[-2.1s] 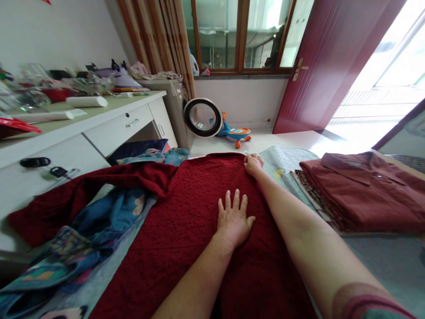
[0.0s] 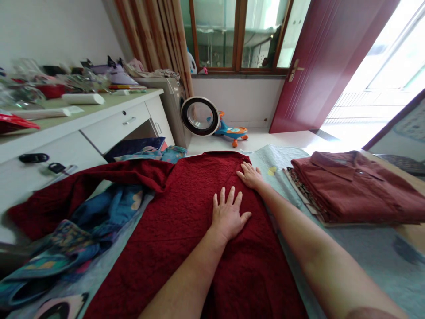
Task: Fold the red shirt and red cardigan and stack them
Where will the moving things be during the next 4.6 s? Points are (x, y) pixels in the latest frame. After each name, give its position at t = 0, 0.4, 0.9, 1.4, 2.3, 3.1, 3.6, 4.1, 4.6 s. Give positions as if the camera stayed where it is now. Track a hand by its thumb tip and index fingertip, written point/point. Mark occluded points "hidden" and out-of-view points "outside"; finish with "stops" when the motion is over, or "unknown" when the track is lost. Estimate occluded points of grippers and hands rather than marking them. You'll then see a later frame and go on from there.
left hand: (251, 211)/(241, 192) (247, 209)/(240, 191) (242, 203)/(241, 192) (261, 209)/(259, 196) (266, 276)/(260, 240) outside outside outside outside
right hand: (237, 171)/(240, 164) (239, 178)/(241, 169) (245, 211)/(248, 196) (252, 258)/(257, 229) outside/(272, 275) outside/(268, 297) outside/(266, 296) stops

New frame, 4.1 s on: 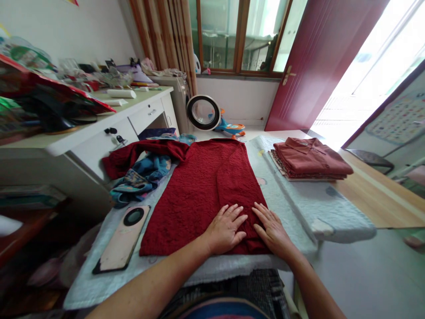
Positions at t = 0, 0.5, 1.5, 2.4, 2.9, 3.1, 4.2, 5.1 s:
left hand: (247, 236)/(249, 217) (247, 236)/(249, 217) (246, 239)/(250, 231) (242, 232)/(242, 230) (231, 181)/(228, 171) (232, 183)/(228, 172) (233, 184)/(229, 172) (225, 177)/(223, 169)
right hand: (256, 224)/(250, 209) (256, 224)/(251, 210) (253, 220)/(249, 206) (235, 196)/(233, 185) (229, 166)/(228, 160) (227, 166)/(228, 160) (231, 152)/(234, 148) (232, 163)/(232, 159)

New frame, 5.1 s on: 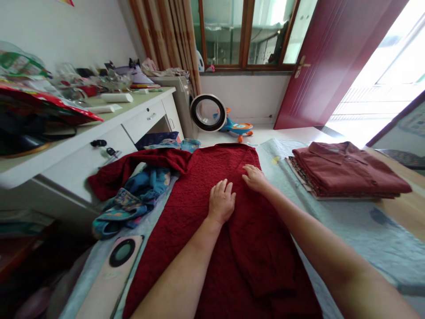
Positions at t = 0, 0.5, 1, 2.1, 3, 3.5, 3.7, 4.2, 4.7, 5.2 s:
dark red textured long-sleeved shirt: (218, 208) (218, 208) (218, 208) (218, 208) (216, 207) (218, 205) (218, 206) (217, 209) (214, 214) (235, 212)
left hand: (234, 194)/(232, 184) (229, 193)/(232, 187) (227, 204)/(228, 194) (223, 213)/(225, 198) (164, 166)/(154, 157) (179, 168)/(168, 153) (206, 187)/(204, 169) (180, 213)/(180, 199) (170, 226)/(177, 207) (213, 244)/(218, 212)
right hand: (242, 175)/(241, 169) (241, 190)/(240, 182) (236, 201)/(234, 192) (238, 190)/(237, 183) (230, 197)/(230, 188) (230, 197)/(231, 188) (230, 196)/(231, 187) (228, 193)/(228, 189) (209, 181)/(205, 179) (250, 173)/(247, 167)

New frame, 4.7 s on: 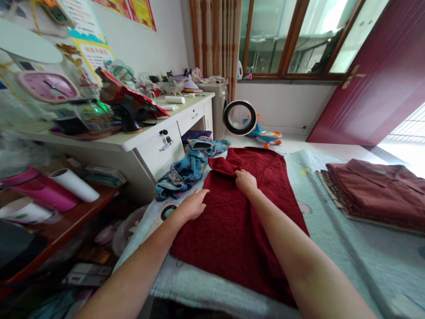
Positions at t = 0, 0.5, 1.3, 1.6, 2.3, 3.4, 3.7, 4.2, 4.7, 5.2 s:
dark red textured long-sleeved shirt: (238, 206) (258, 207) (259, 209) (260, 208) (260, 207) (265, 208) (265, 208) (267, 210) stops
left hand: (203, 204)/(209, 191) (239, 225)/(244, 202) (235, 226)/(235, 209) (237, 234)/(239, 217) (238, 218)/(243, 208) (263, 258)/(261, 236) (252, 295)/(259, 249) (250, 285)/(252, 258) (241, 281)/(252, 272) (230, 265)/(236, 258)
right hand: (237, 177)/(233, 175) (277, 177)/(274, 171) (285, 178)/(282, 178) unknown

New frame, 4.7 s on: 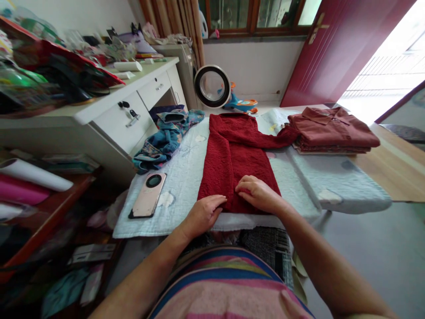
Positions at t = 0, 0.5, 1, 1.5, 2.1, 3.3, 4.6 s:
left hand: (222, 209)/(229, 202) (212, 202)/(217, 198) (216, 172)/(219, 162) (223, 184)/(222, 169) (217, 145)/(220, 141) (221, 143)/(220, 134) (225, 146)/(223, 138)
right hand: (241, 193)/(235, 194) (234, 200)/(228, 200) (231, 176)/(223, 174) (229, 158)/(226, 159) (235, 136)/(233, 138) (264, 120)/(264, 120) (236, 130)/(234, 133)

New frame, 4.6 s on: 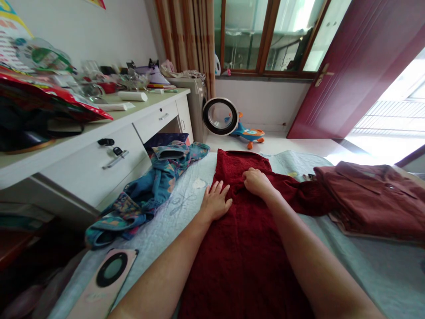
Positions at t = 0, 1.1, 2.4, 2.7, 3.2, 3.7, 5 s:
left hand: (231, 200)/(229, 186) (221, 157)/(218, 150) (219, 155)/(220, 154) (221, 158)/(220, 155) (221, 156)/(221, 154) (234, 165)/(227, 159) (241, 172)/(236, 164)
right hand: (247, 180)/(244, 182) (255, 173)/(252, 170) (271, 176)/(275, 167) (240, 181)/(239, 171) unknown

